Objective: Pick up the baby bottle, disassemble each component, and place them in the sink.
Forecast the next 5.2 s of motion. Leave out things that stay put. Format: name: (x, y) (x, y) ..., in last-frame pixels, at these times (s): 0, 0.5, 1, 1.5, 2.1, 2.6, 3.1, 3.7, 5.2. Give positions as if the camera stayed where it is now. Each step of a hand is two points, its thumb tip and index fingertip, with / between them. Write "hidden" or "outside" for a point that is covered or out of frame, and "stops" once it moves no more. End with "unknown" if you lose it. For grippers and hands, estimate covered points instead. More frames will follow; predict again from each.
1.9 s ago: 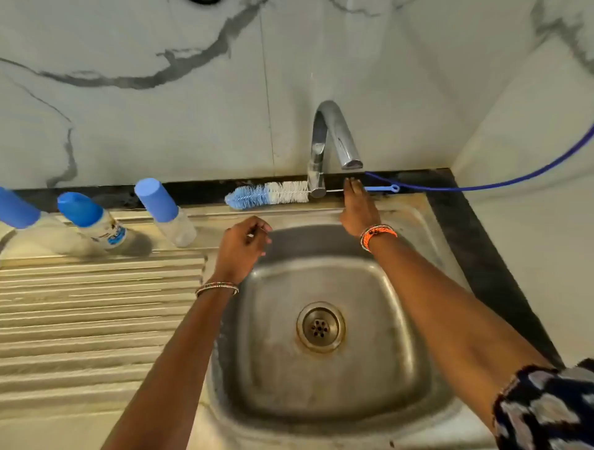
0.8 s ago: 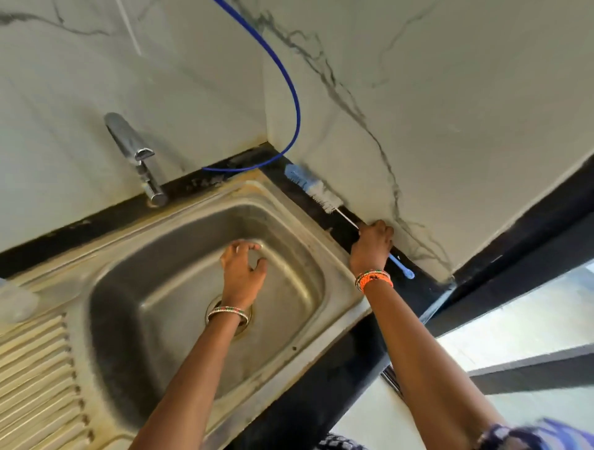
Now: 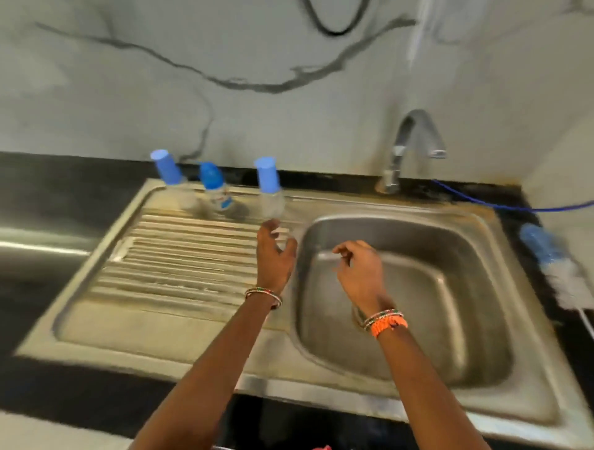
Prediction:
clear baby bottle body: (272, 205) (267, 203) (287, 231) (325, 265) (337, 278) (355, 267) (337, 304) (322, 286) (350, 257)
light blue bottle cap: (267, 173) (264, 168) (298, 189) (349, 234) (386, 240) (384, 241) (377, 248) (374, 273) (368, 339)
blue screw ring: (270, 187) (265, 182) (288, 210) (336, 248) (363, 251) (365, 255) (355, 265) (322, 251) (365, 231)
clear silicone nipple: hidden hidden hidden hidden hidden hidden hidden (322, 236) (378, 221)
left hand: (291, 239)/(278, 224) (227, 205)/(216, 192) (301, 237)/(281, 215) (357, 279)/(335, 254) (308, 227)/(343, 247) (387, 263)/(375, 258) (355, 260)/(385, 282) (331, 248)/(339, 261) (368, 277)/(365, 248)
right hand: (346, 262)/(332, 253) (248, 183)/(277, 158) (282, 180)/(294, 185) (330, 220)/(342, 221) (372, 235)/(373, 225) (361, 229)/(378, 228) (366, 239)/(344, 218) (361, 268)/(371, 255) (348, 226)/(352, 239)

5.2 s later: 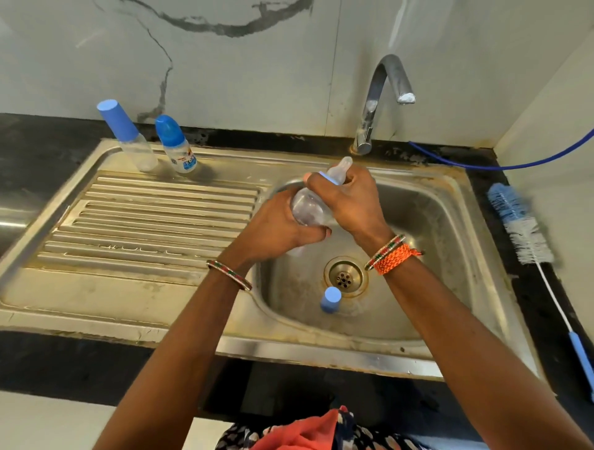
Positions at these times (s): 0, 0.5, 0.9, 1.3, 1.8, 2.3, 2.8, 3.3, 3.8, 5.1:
clear baby bottle body: (311, 207) (304, 197) (312, 216) (304, 207) (310, 243) (311, 248) (310, 251) (296, 287) (292, 293) (292, 293)
blue screw ring: (329, 180) (320, 181) (328, 203) (319, 189) (333, 212) (358, 288) (352, 280) (345, 271) (338, 262) (330, 142)
clear silicone nipple: (342, 168) (340, 166) (342, 189) (344, 193) (345, 198) hidden hidden hidden hidden (352, 137)
left hand: (331, 229)/(328, 199) (315, 209)/(295, 179) (316, 230)/(297, 193) (319, 219)/(296, 190) (334, 247)/(326, 240) (319, 276)/(313, 243) (314, 272)/(308, 239) (263, 248)/(261, 218) (274, 236)/(276, 225) (326, 144)/(340, 128)
right hand: (307, 171)/(315, 190) (312, 164)/(316, 172) (314, 193)/(323, 203) (326, 172)/(322, 186) (333, 203)/(332, 191) (332, 277)/(332, 276) (315, 275)/(317, 242) (290, 297)/(294, 275) (315, 228)/(315, 235) (348, 133)/(346, 126)

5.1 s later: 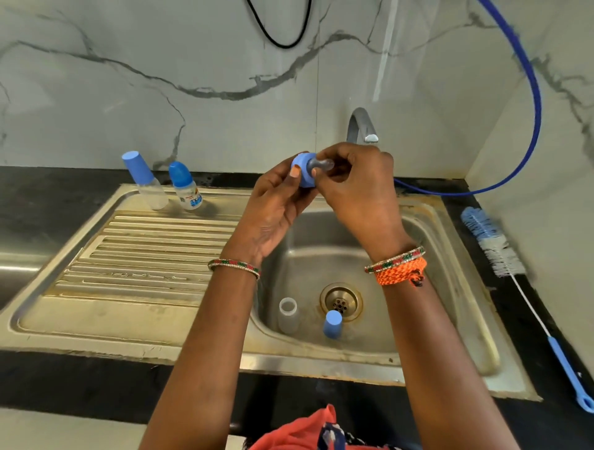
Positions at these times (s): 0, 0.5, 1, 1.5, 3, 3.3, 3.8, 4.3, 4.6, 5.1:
blue screw ring: (304, 170) (297, 169) (291, 172) (297, 176) (299, 189) (300, 187) (308, 185) (328, 187) (332, 228) (329, 247)
clear silicone nipple: (321, 165) (312, 167) (301, 172) (310, 175) (309, 185) (304, 184) (296, 182) (289, 192) (295, 209) (305, 262)
left hand: (301, 171)/(314, 160) (296, 172)/(306, 157) (293, 174)/(299, 159) (283, 173)/(298, 162) (293, 194)/(298, 179) (294, 192)/(298, 173) (301, 191)/(301, 176) (280, 194)/(283, 197) (289, 215)/(287, 216) (265, 246)/(265, 235)
right hand: (316, 161)/(315, 157) (310, 162)/(306, 162) (302, 171)/(299, 167) (316, 175)/(308, 167) (313, 181)/(315, 183) (311, 184)/(313, 178) (319, 179)/(318, 171) (337, 182)/(332, 184) (326, 207)/(318, 219) (306, 269)/(301, 264)

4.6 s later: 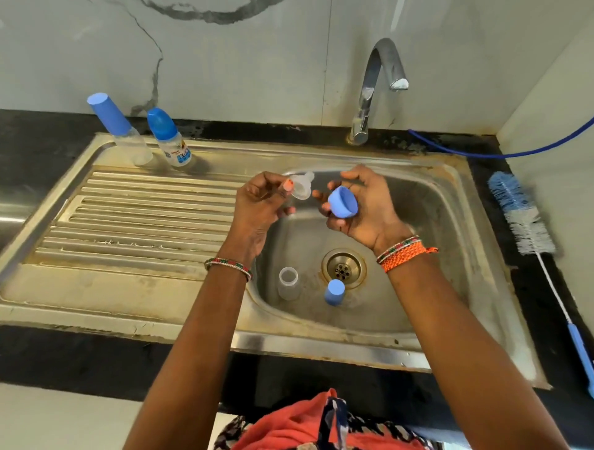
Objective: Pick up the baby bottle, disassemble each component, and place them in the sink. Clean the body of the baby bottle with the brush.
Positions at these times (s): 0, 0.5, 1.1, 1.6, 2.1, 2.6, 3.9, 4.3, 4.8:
blue and white bottle brush: (533, 240) (533, 240) (533, 240) (533, 240) (533, 240) (533, 240) (515, 230) (377, 189) (297, 173)
clear baby bottle body: (289, 284) (289, 284) (289, 284) (289, 284) (290, 282) (328, 199) (403, 234) (314, 197) (179, 181)
blue screw ring: (343, 201) (335, 217) (330, 227) (326, 229) stops
clear silicone nipple: (301, 185) (309, 237) (307, 246) (306, 252) stops
left hand: (292, 184)/(289, 186) (264, 217)/(263, 204) (254, 219)/(258, 212) (272, 220)/(277, 214) (287, 224)/(290, 217) (305, 196)/(309, 207) (405, 217)/(409, 234) (302, 181)/(320, 195) (151, 171)/(179, 171)
right hand: (336, 176)/(326, 190) (309, 238)/(303, 232) (329, 218)/(324, 222) (312, 225)/(319, 210) (291, 295)/(278, 266) (327, 219)/(339, 192) (577, 327)/(574, 318) (465, 258)/(460, 254) (374, 208)/(368, 200)

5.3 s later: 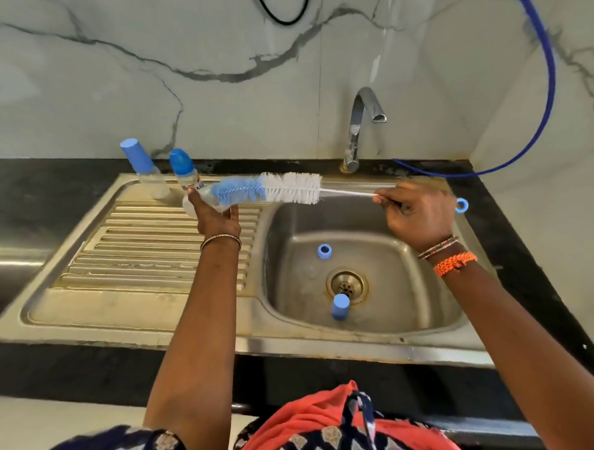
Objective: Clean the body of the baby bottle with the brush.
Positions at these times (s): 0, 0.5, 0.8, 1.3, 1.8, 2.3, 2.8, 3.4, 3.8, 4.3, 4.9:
blue and white bottle brush: (307, 188) (327, 196) (335, 195) (334, 199) (310, 204) (311, 206) (297, 195) (296, 212) (284, 214) (277, 211) (288, 222)
clear baby bottle body: (200, 199) (215, 199) (226, 200) (223, 196) (253, 180) (251, 187) (238, 192) (238, 198) (226, 200) (219, 197) (224, 211)
left hand: (197, 184)/(211, 192) (202, 183)/(212, 197) (213, 184)/(215, 204) (217, 177)/(218, 197) (244, 168)/(251, 176) (246, 176)/(247, 174) (228, 176)/(237, 186) (228, 185)/(226, 183) (214, 191)/(219, 185) (209, 190)/(214, 180) (203, 198)/(218, 195)
right hand: (379, 194)/(379, 193) (398, 206)/(397, 204) (409, 206)/(407, 204) (407, 211)/(404, 207) (369, 227)/(364, 235) (372, 228)/(360, 228) (388, 211)/(379, 195) (375, 229)/(376, 236) (364, 229)/(369, 252) (357, 226)/(360, 247) (370, 222)/(370, 232)

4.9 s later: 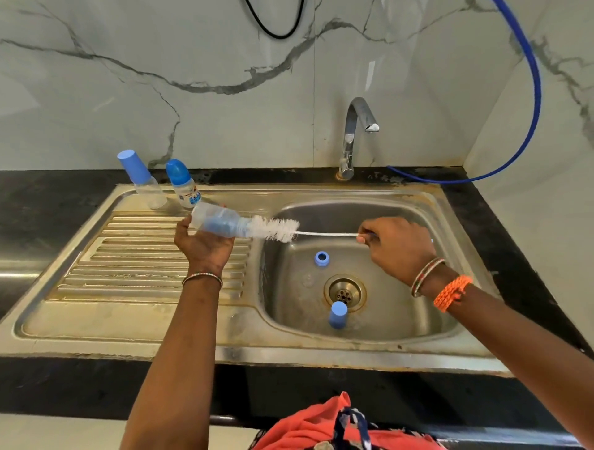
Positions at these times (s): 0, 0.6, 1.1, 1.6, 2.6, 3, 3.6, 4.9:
blue and white bottle brush: (284, 230) (269, 222) (269, 221) (268, 216) (271, 226) (267, 245) (268, 241) (281, 200)
clear baby bottle body: (220, 221) (218, 227) (217, 227) (211, 221) (208, 221) (205, 231) hidden (224, 187)
left hand: (199, 208)/(215, 205) (198, 222)/(218, 220) (203, 222)/(215, 221) (203, 215)/(211, 210) (189, 208)/(204, 208) (183, 226)/(200, 226) unknown
right hand: (365, 230)/(365, 239) (369, 230)/(365, 226) (372, 219)/(362, 212) (367, 218)/(359, 217) (358, 234)/(356, 230) (348, 253)/(349, 266) (352, 244)/(356, 248) (354, 228)/(351, 248)

